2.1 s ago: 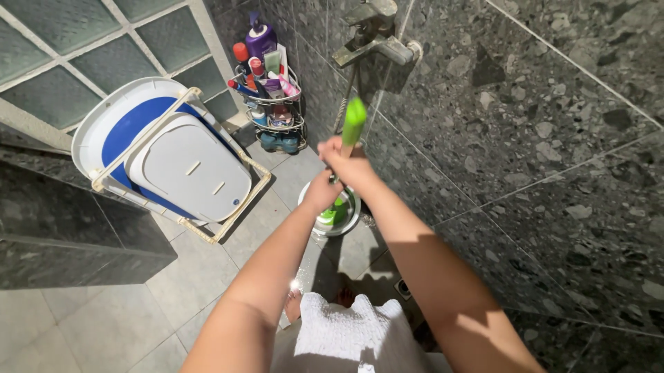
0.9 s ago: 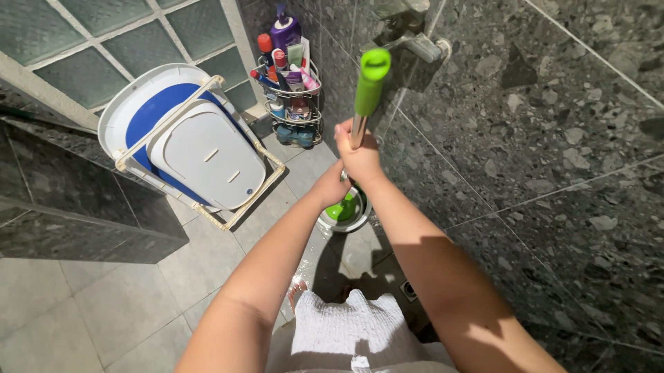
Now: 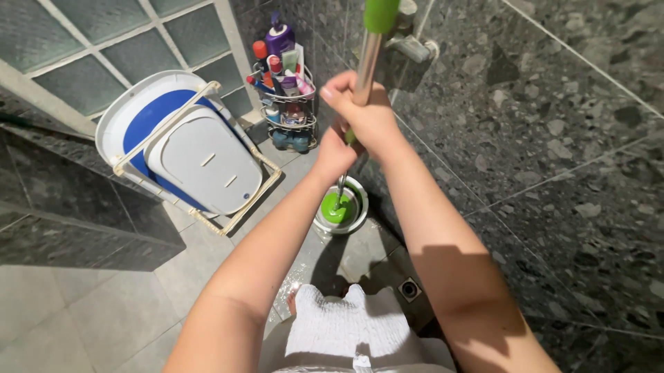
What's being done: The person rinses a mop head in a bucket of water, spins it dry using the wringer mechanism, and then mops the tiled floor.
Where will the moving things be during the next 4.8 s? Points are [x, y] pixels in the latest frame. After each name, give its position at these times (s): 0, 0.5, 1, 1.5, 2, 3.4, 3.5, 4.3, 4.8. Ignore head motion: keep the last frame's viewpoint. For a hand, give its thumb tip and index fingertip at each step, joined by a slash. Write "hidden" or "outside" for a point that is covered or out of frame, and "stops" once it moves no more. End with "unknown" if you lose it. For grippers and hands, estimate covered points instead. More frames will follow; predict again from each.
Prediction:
green and steel spin mop: [351, 138] [354, 152] [358, 174] [361, 162] [357, 129] [365, 152] [369, 135] [357, 150] [347, 176]
left hand: [368, 143]/[360, 119] [374, 143]/[377, 132] [376, 165]/[376, 153] [367, 173]/[358, 149] [379, 110]/[381, 102] [382, 133]/[383, 115] [387, 118]/[386, 108] [374, 135]/[377, 125] [362, 158]/[369, 147]
right hand: [327, 94]/[330, 98] [342, 109]/[346, 113] [355, 137]/[358, 136] [355, 126]/[357, 127] [345, 62]/[346, 70] [350, 101]/[348, 104] [357, 68]/[353, 73] [349, 103]/[353, 107] [334, 156]/[333, 156]

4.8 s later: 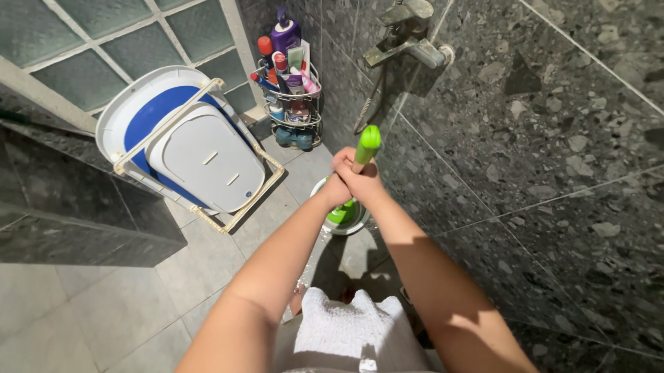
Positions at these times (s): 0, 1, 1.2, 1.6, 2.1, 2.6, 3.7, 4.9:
green and steel spin mop: [351, 182] [363, 146] [362, 157] [352, 181] [357, 161] [364, 144] [374, 122] [362, 160]
left hand: [367, 163]/[374, 151] [384, 134]/[388, 124] [380, 147]/[384, 140] [369, 176]/[371, 165] [365, 168]/[363, 147] [381, 131]/[380, 108] [392, 124]/[392, 91] [369, 159]/[364, 132]
right hand: [338, 162]/[337, 163] [356, 96]/[360, 102] [354, 114]/[357, 120] [345, 158]/[344, 159] [345, 111]/[344, 113] [356, 83]/[362, 102] [374, 60]/[376, 70] [354, 139]/[355, 137]

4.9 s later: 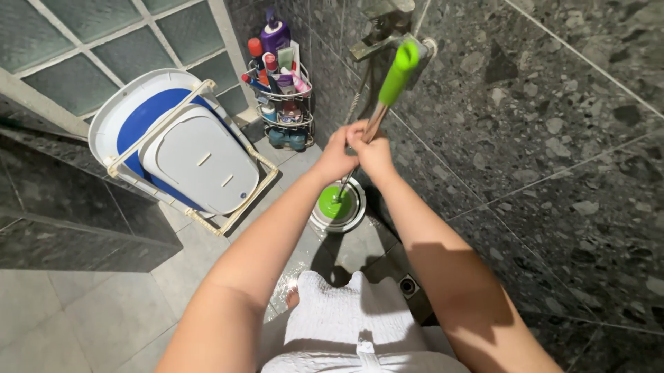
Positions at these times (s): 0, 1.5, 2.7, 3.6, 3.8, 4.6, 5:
green and steel spin mop: [357, 155] [354, 146] [369, 112] [360, 164] [358, 166] [365, 154] [382, 110]
left hand: [364, 155]/[358, 128] [376, 126]/[378, 108] [391, 96]/[387, 88] [380, 141]/[382, 129] [377, 144]/[378, 132] [370, 166]/[364, 149] [389, 117]/[380, 87]
right hand: [349, 135]/[350, 133] [339, 84]/[346, 89] [359, 32]/[367, 44] [351, 109]/[353, 117] [346, 112]/[349, 119] [366, 83]/[371, 93] [373, 38]/[379, 51]

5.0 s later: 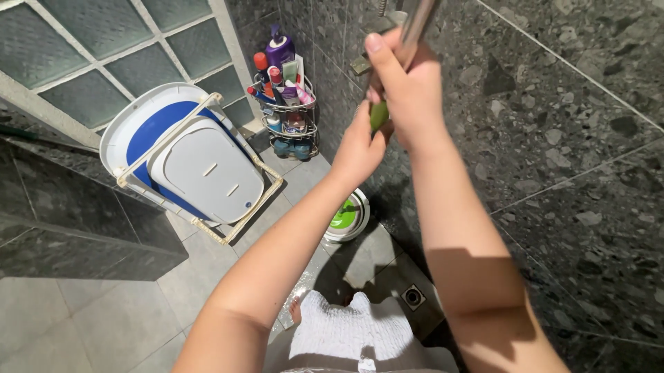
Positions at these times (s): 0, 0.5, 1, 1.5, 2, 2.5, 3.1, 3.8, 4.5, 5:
green and steel spin mop: [378, 116] [369, 148] [368, 162] [361, 145] [358, 153] [358, 153] [363, 145] [353, 175] [356, 166] [359, 150]
left hand: [386, 124]/[377, 95] [370, 158]/[367, 131] [364, 178]/[360, 153] [365, 158]/[360, 141] [365, 160]/[357, 133] [360, 162]/[358, 143] [375, 147]/[370, 127] [363, 172]/[368, 147] [369, 162]/[368, 132] [376, 144]/[373, 120]
right hand: [365, 48]/[372, 60] [366, 97]/[369, 115] [367, 119]/[365, 129] [354, 94]/[356, 106] [348, 108]/[349, 116] [351, 113]/[350, 119] [357, 94]/[353, 98] [341, 143]/[342, 144] [346, 126]/[345, 131] [345, 102]/[344, 105]

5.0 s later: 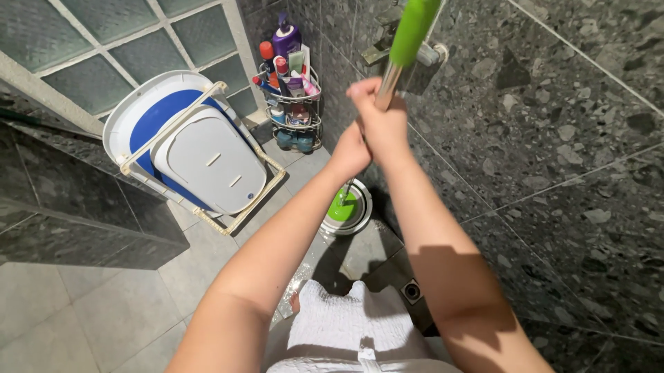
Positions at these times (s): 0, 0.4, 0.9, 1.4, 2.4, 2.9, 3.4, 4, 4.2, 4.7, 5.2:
green and steel spin mop: [366, 143] [368, 130] [388, 81] [381, 88] [363, 138] [362, 151] [361, 159] [360, 137] [364, 141] [359, 166] [377, 131]
left hand: [382, 137]/[380, 113] [392, 121]/[388, 92] [420, 69]/[402, 45] [407, 83]/[391, 46] [378, 139]/[372, 110] [376, 152]/[376, 128] [364, 165]/[365, 150] [379, 134]/[374, 96] [379, 141]/[370, 104] [366, 166]/[371, 145] [391, 126]/[389, 107]
right hand: [354, 93]/[353, 96] [359, 70]/[358, 75] outside/[397, 8] outside/[374, 23] [351, 94]/[353, 104] [358, 121]/[355, 126] [353, 131]/[350, 129] [358, 79]/[357, 92] [361, 90]/[359, 101] [356, 139]/[352, 141] [373, 88]/[366, 86]

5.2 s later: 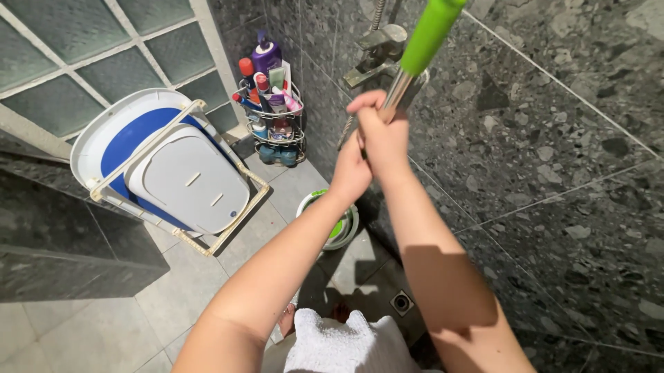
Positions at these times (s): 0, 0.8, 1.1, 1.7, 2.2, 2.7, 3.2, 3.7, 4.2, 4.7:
green and steel spin mop: [367, 155] [348, 179] [346, 188] [354, 170] [351, 160] [349, 173] [337, 197] [353, 156] [367, 121] [371, 95]
left hand: [381, 150]/[378, 131] [360, 169]/[364, 163] [357, 176]/[362, 170] [372, 155]/[373, 134] [371, 148]/[370, 133] [364, 157]/[369, 145] [345, 178]/[354, 162] [374, 141]/[374, 112] [394, 109]/[392, 81] [402, 94]/[398, 54]
right hand: [362, 114]/[355, 113] [344, 151]/[340, 153] [341, 167]/[337, 167] [344, 139]/[339, 138] [343, 120]/[341, 124] [343, 138]/[340, 140] [329, 181]/[323, 179] [343, 104]/[337, 100] [354, 47]/[348, 43] [358, 26]/[352, 18]

